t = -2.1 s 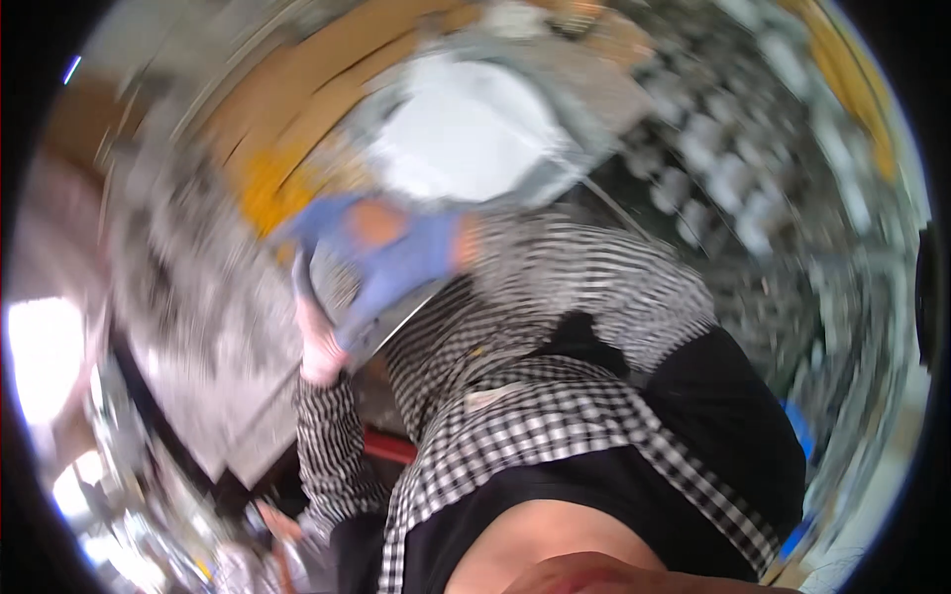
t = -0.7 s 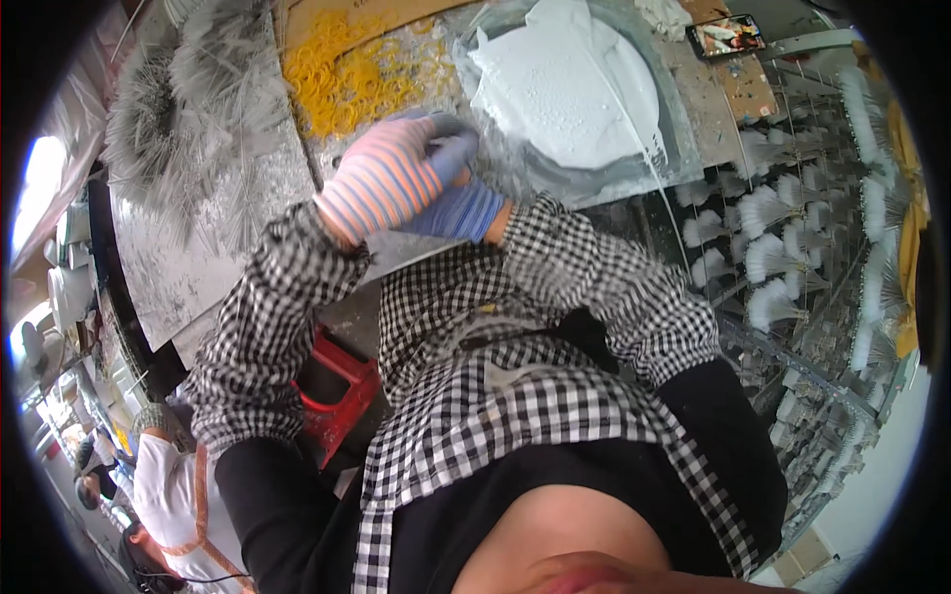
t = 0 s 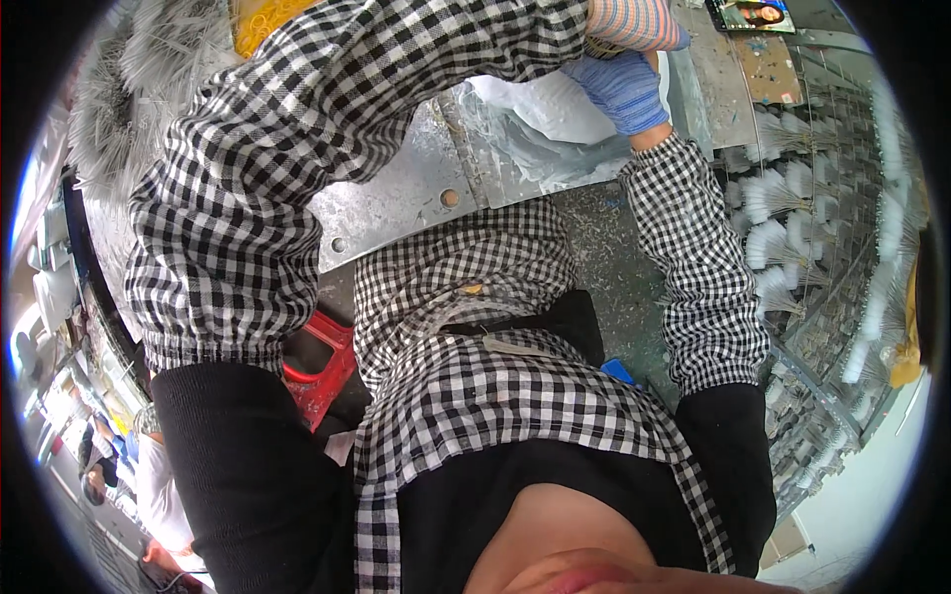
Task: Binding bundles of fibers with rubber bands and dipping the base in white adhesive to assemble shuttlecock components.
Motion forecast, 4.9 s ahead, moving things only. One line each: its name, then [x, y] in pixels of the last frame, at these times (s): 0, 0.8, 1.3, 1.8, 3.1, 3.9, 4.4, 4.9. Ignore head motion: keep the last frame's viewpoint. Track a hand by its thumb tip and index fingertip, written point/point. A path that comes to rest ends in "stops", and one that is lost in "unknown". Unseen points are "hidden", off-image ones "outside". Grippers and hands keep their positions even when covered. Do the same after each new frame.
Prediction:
banded gray fiber bundle: hidden hidden hidden hidden [398, 173] [417, 144] [417, 131] [416, 123]
left hand: [668, 33]/[630, 40] [648, 37]/[612, 29] [659, 47]/[624, 41] [655, 59]/[629, 32] [378, 169]/[420, 134] [447, 156]/[453, 121] [454, 178]/[426, 128] [426, 179]/[369, 108]
right hand: [543, 51]/[561, 21] [546, 60]/[553, 32] [535, 58]/[550, 28] [517, 72]/[533, 32] [497, 326]/[469, 321] [487, 284]/[471, 273] stops

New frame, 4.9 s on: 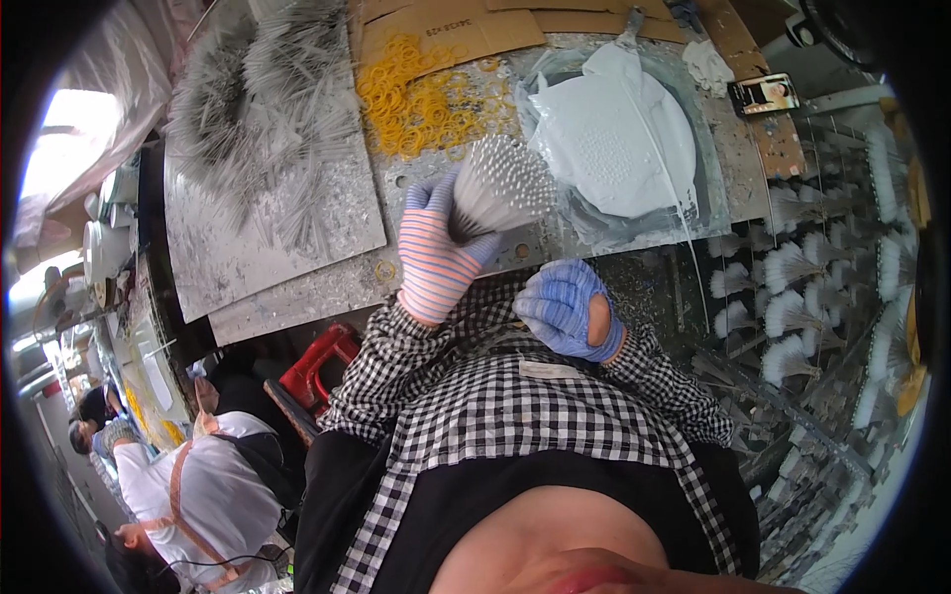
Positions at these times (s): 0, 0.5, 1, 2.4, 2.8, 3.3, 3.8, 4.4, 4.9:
banded gray fiber bundle: [498, 187] [471, 157] [495, 154] [490, 174] [475, 170] [522, 181] [520, 179] [527, 177] [473, 181]
left hand: [499, 232]/[464, 169] [455, 129]/[469, 108] [507, 116]/[524, 117] [426, 162]/[477, 153] [463, 163]/[474, 128] [547, 169]/[552, 150] [513, 181]/[525, 150] [510, 115]/[530, 115] [472, 195]/[482, 167]
right hand: [534, 316]/[523, 305] [619, 262]/[628, 243] [559, 204]/[557, 181] [585, 232]/[585, 217] [579, 237]/[581, 215] [539, 199]/[557, 128] [549, 189]/[563, 138] [621, 141]/[611, 118] [601, 233]/[598, 222]

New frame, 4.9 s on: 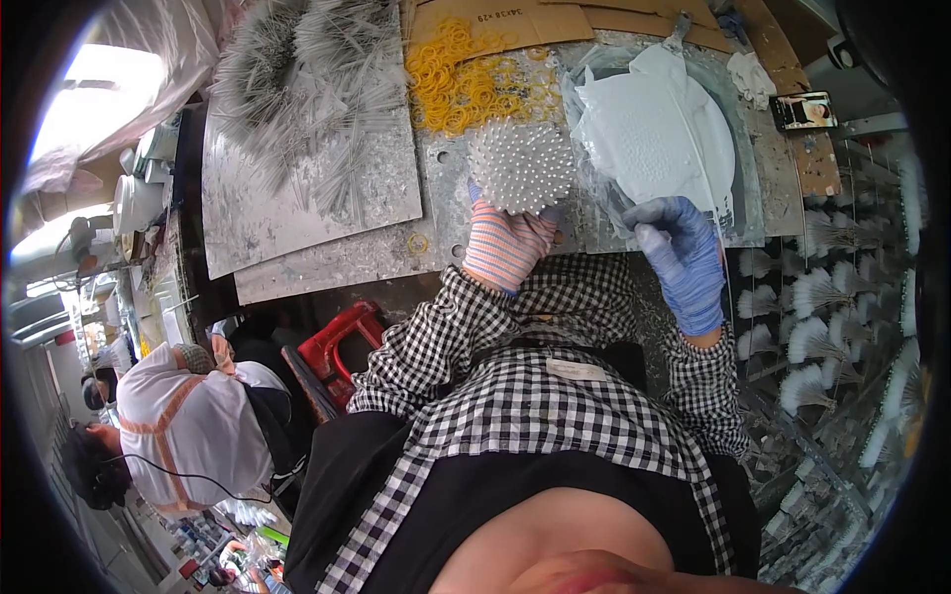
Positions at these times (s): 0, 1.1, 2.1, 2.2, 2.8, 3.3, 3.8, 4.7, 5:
banded gray fiber bundle: [520, 166] [464, 157] [304, 151] [320, 155] [356, 188] [341, 179] [351, 208] [347, 219] [334, 212]
left hand: [518, 180]/[530, 154] [430, 120]/[444, 106] [315, 145]/[304, 103] [330, 149]/[319, 105] [363, 176]/[345, 133] [366, 172]/[348, 122] [369, 201]/[357, 157] [362, 208]/[344, 169] [346, 200]/[330, 161]
right hand: [643, 228]/[642, 217] [612, 172]/[609, 158] unknown

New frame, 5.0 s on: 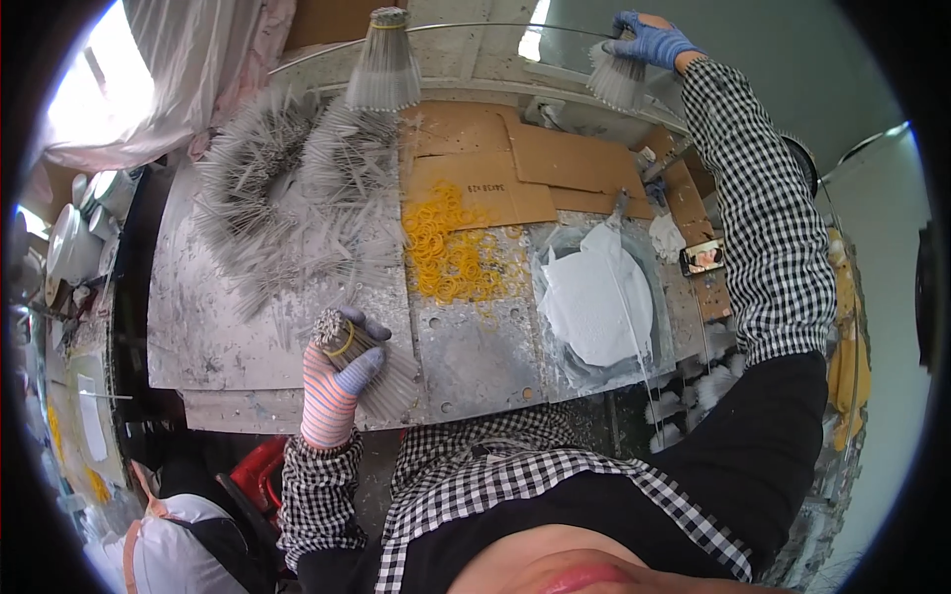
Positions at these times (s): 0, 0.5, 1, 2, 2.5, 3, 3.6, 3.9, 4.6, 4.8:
banded gray fiber bundle: [366, 359] [269, 183] [267, 147] [378, 108] hidden hidden hidden hidden hidden hidden
banded gray fiber bundle: [385, 62] [382, 85] [384, 94] [429, 102] hidden hidden hidden hidden hidden hidden
bunch of loose gray fibers: hidden hidden hidden hidden hidden hidden [332, 301] [342, 320] [443, 379] [498, 376]
left hand: [380, 352]/[360, 314] [273, 142]/[277, 140] [295, 113]/[259, 108] [397, 94]/[375, 50] [534, 41]/[509, 6] [392, 163]/[378, 126] [312, 340]/[308, 321] [333, 365]/[327, 339] [444, 373]/[448, 353] [509, 369]/[506, 353]
right hand: [610, 46]/[616, 27] [370, 75]/[405, 38] [384, 91]/[401, 43] [405, 72]/[415, 30] [554, 40]/[564, 7] unknown

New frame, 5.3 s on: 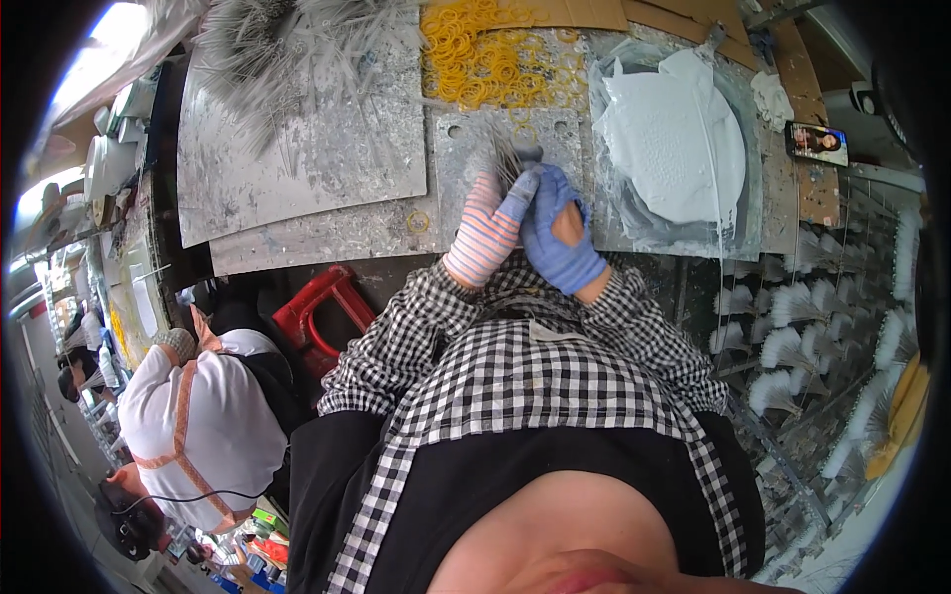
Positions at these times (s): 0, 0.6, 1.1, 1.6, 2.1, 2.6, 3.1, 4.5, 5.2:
bunch of loose gray fibers: [507, 160] [490, 167] [502, 260] [488, 242] [452, 217] [388, 132] [342, 156] [336, 170] [319, 120]
left hand: [534, 181]/[532, 152] [488, 174]/[500, 147] [515, 238]/[539, 236] [483, 207]/[510, 186] [446, 194]/[453, 168] [393, 131]/[371, 115] [341, 182]/[329, 159] [324, 194]/[324, 158] [318, 86]/[279, 90]
right hand: [514, 208]/[523, 164] [493, 162]/[461, 132] [526, 194]/[515, 169] [541, 225]/[545, 204] [588, 239]/[582, 225] [436, 98]/[432, 82] [430, 111]/[426, 96] [364, 104]/[357, 98] [343, 131]/[374, 115]

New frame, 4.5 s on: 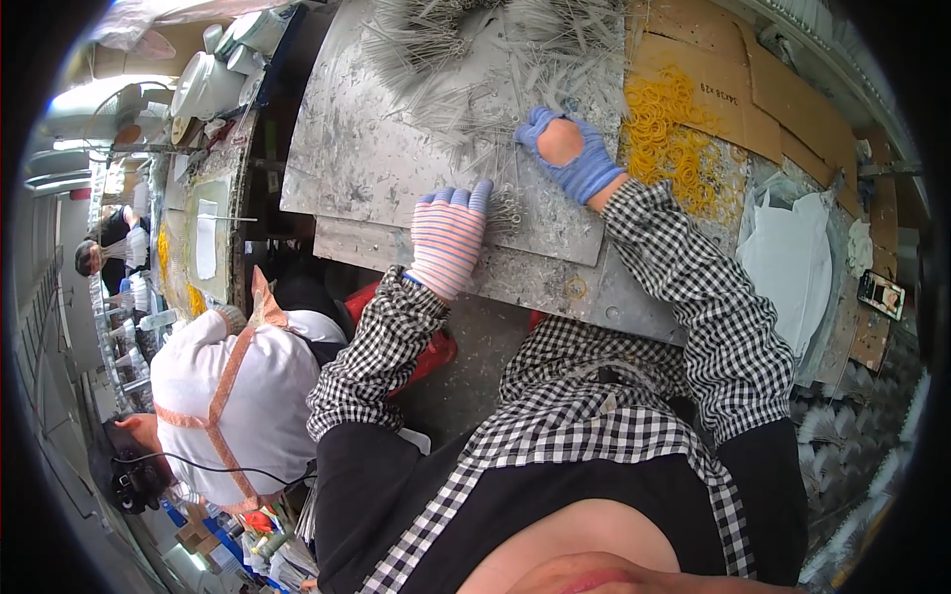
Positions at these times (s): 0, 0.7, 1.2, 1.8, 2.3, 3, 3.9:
bunch of loose gray fibers: [496, 200] [480, 137] [498, 148] [497, 153] [380, 99] [507, 178] [677, 292]
left hand: [474, 219]/[487, 184] [496, 104]/[442, 88] [521, 153]/[465, 102] [485, 179]/[474, 136] [400, 89]/[390, 67] [498, 166]/[488, 139] [684, 308]/[695, 263]
right hand: [535, 141]/[527, 131] [517, 165]/[542, 156] [514, 172]/[513, 163] [540, 132]/[532, 116] [573, 134]/[560, 109] [590, 201]/[579, 205] [726, 327]/[739, 261]

